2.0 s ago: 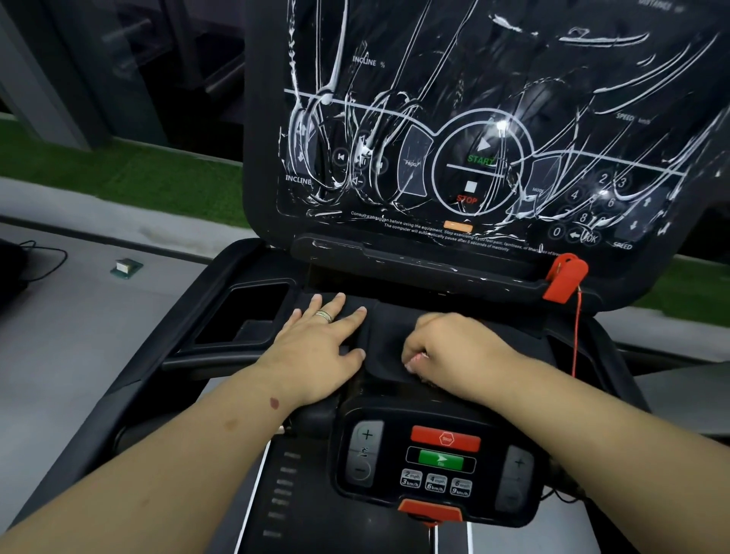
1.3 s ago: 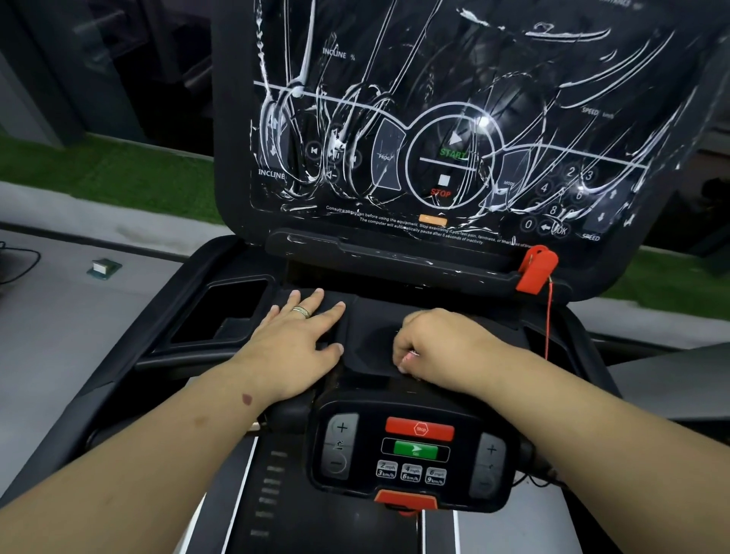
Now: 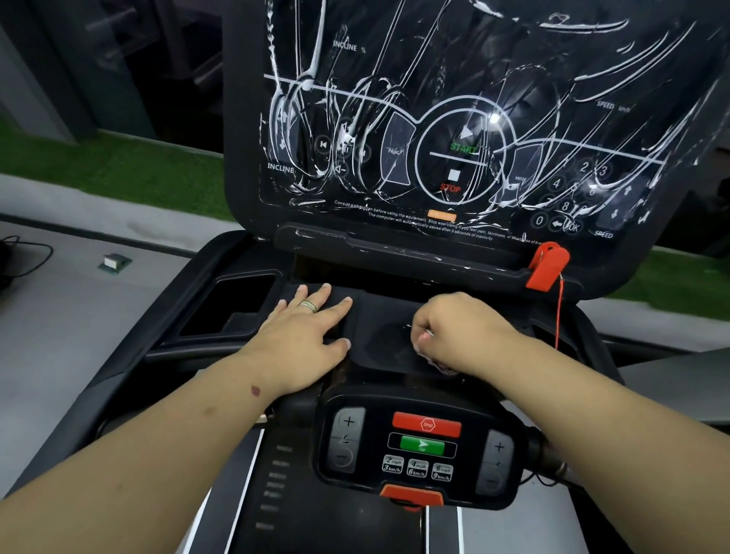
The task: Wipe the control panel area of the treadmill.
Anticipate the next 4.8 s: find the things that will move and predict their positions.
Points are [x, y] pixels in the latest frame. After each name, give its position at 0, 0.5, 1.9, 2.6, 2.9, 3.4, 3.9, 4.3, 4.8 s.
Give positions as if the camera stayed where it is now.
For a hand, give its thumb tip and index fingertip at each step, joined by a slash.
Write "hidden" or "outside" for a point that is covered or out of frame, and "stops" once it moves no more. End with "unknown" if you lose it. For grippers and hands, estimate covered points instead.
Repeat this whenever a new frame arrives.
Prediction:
pink cleaning cloth: [427, 346] [396, 348] [409, 351] [409, 339] [402, 337] [426, 338] [397, 343] [397, 334] [413, 325]
right hand: [427, 338]/[421, 349] [393, 345]/[390, 353] [423, 345]/[399, 338] [431, 344]/[396, 335] [424, 350]/[389, 343] [446, 346]/[409, 334] [410, 350]/[379, 341] [447, 345]/[408, 338] [432, 337]/[414, 331]

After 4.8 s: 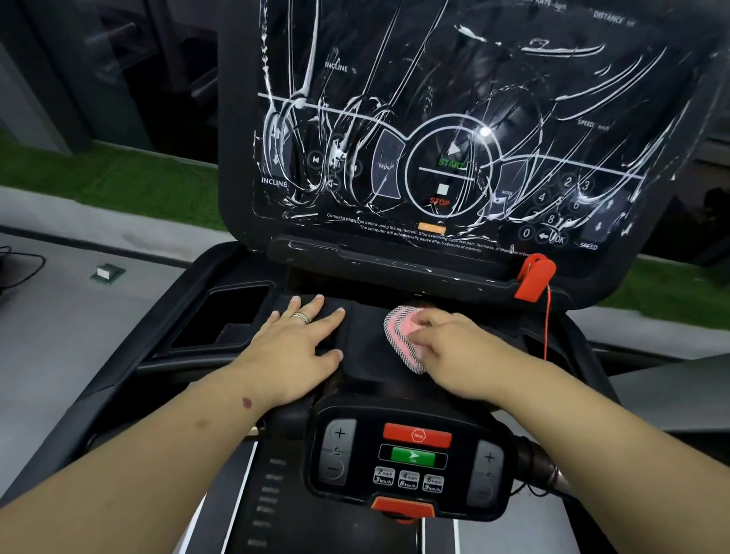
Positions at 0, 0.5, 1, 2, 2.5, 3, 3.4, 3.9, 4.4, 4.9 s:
pink cleaning cloth: [405, 336] [413, 355] [385, 353] [418, 341] [404, 335] [395, 339] [412, 359] [429, 370] [433, 362] [429, 354]
right hand: [424, 347]/[406, 342] [447, 374]/[433, 375] [397, 367]/[399, 373] [424, 352]/[414, 341] [404, 345]/[403, 349] [404, 357]/[388, 336] [430, 366]/[402, 353] [444, 378]/[430, 362] [447, 361]/[427, 342] [449, 358]/[429, 347]

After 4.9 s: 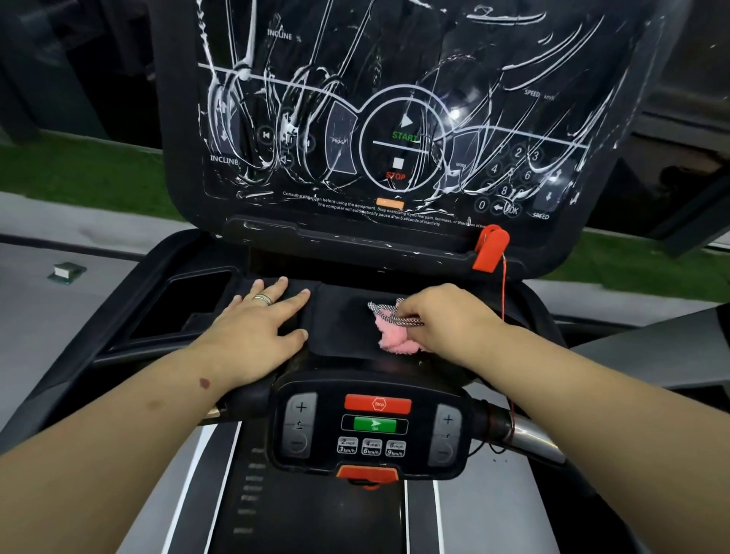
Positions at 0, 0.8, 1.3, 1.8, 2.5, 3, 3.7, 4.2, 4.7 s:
pink cleaning cloth: [394, 329] [399, 342] [396, 339] [395, 319] [403, 344] [373, 323] [394, 353] [406, 353] [413, 354]
left hand: [306, 328]/[308, 284] [343, 336]/[337, 299] [335, 337]/[327, 293] [332, 337]/[321, 293] [333, 337]/[322, 290] [332, 337]/[329, 286] [397, 348]/[405, 339] [419, 344]/[416, 337] [411, 338]/[412, 340]
right hand: [413, 331]/[394, 323] [416, 348]/[399, 333] [418, 343]/[409, 330] [415, 322]/[422, 325] [417, 348]/[429, 349] [383, 327]/[371, 322] [468, 320]/[431, 313] [463, 328]/[426, 312] [475, 327]/[432, 310]

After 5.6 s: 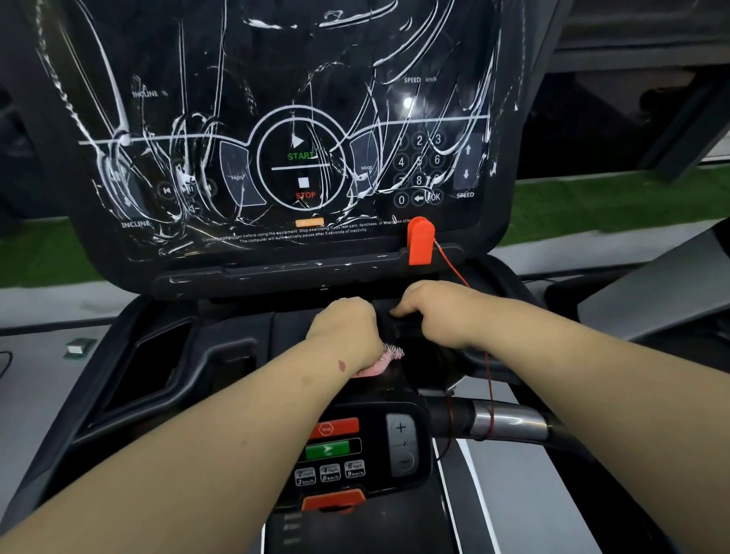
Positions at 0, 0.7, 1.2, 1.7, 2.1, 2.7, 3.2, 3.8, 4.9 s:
pink cleaning cloth: [379, 361] [364, 358] [370, 357] [385, 361] [377, 366] [380, 360] [383, 358] [323, 356] [296, 367]
left hand: [367, 353]/[370, 350] [359, 331]/[359, 332] [371, 341]/[366, 345] [379, 353]/[373, 350] [365, 351]/[370, 355] [392, 347]/[369, 348] [392, 345]/[361, 349] [313, 340]/[331, 311] [230, 377]/[238, 322]
right hand: [432, 318]/[387, 312] [432, 317]/[388, 310] [431, 319]/[387, 311] [430, 320]/[387, 312] [429, 321]/[387, 313] [431, 322]/[389, 311] [432, 320]/[389, 310] [337, 341]/[320, 328] [313, 358]/[291, 363]

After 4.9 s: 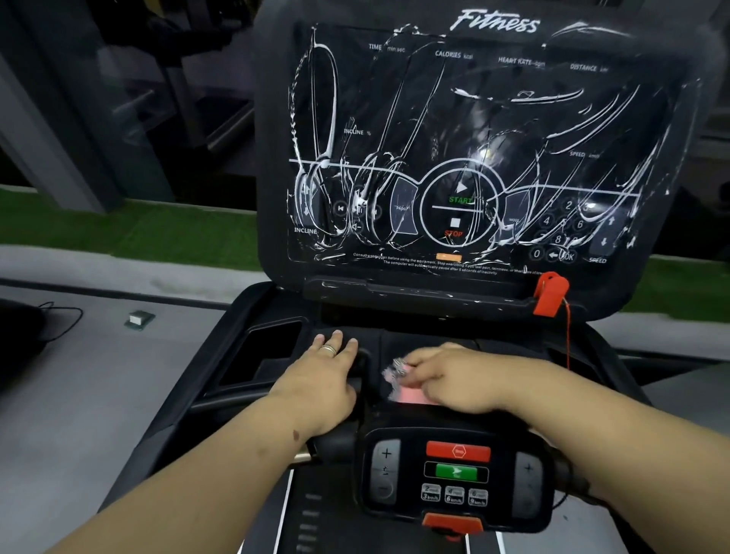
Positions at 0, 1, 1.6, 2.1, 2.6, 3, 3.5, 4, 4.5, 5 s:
pink cleaning cloth: [405, 386] [396, 356] [342, 348] [333, 345] [342, 352] [456, 357] [519, 361] [479, 357] [482, 359] [489, 324]
left hand: [344, 381]/[353, 332] [338, 382]/[343, 330] [317, 387]/[289, 344] [313, 391]/[289, 344] [310, 393]/[296, 338] [361, 375]/[390, 335] [420, 375]/[421, 345] [415, 377]/[421, 346] stops
right hand: [426, 382]/[398, 381] [401, 366]/[386, 347] [348, 374]/[340, 349] [348, 370]/[334, 338] [359, 373]/[338, 346] [476, 379]/[457, 354] [527, 385]/[513, 363] [501, 382]/[475, 367] [495, 359]/[482, 356] [499, 326]/[488, 302]

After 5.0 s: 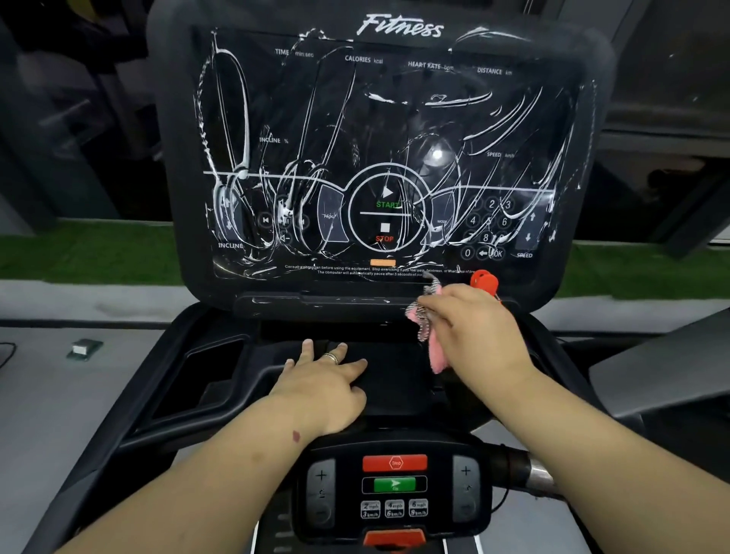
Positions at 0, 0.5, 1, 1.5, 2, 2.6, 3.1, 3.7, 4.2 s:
pink cleaning cloth: [428, 327] [415, 329] [391, 328] [418, 327] [381, 327] [393, 334] [379, 333] [400, 328] [381, 326]
left hand: [354, 386]/[365, 354] [357, 386]/[367, 354] [331, 376]/[336, 338] [325, 380]/[312, 335] stops
right hand: [437, 328]/[424, 305] [424, 322]/[410, 314] [396, 341]/[382, 320] [424, 317]/[409, 309] [390, 317]/[374, 308] [404, 327]/[386, 309] [392, 333]/[370, 314] [412, 310]/[388, 295] [386, 319]/[376, 297]

